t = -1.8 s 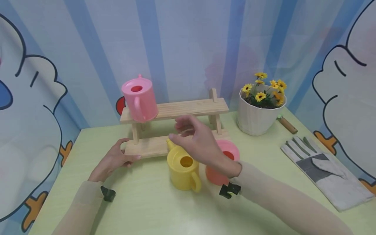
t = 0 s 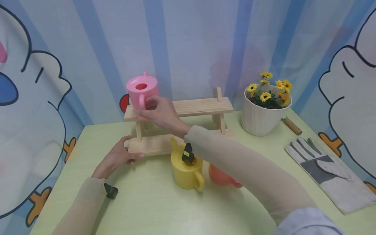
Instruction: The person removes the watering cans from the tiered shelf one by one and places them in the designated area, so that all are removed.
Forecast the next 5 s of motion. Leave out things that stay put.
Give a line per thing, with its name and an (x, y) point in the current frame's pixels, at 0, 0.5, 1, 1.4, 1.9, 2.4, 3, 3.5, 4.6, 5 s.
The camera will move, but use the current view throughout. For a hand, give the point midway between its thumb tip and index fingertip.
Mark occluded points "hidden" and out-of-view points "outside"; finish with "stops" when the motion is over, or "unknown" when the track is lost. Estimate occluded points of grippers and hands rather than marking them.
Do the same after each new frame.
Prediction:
light pink watering can: (143, 96) (144, 96) (144, 96) (144, 96) (145, 95) (146, 97) (146, 97) (143, 102) (143, 121) (144, 135)
right hand: (144, 109) (141, 111) (139, 110) (138, 109) (142, 109) (148, 106) (148, 107) (149, 113) (152, 135) (156, 150)

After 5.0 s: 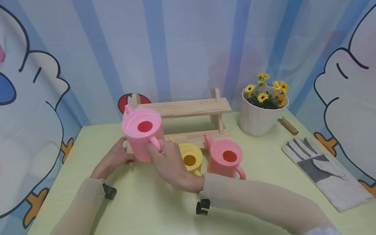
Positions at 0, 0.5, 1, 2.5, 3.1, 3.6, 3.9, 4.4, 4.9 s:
light pink watering can: (144, 134) (144, 148) (145, 158) (149, 168) (149, 168) stops
right hand: (155, 150) (156, 163) (157, 173) (157, 181) (157, 181) (157, 181) (157, 181) (157, 184) (157, 185)

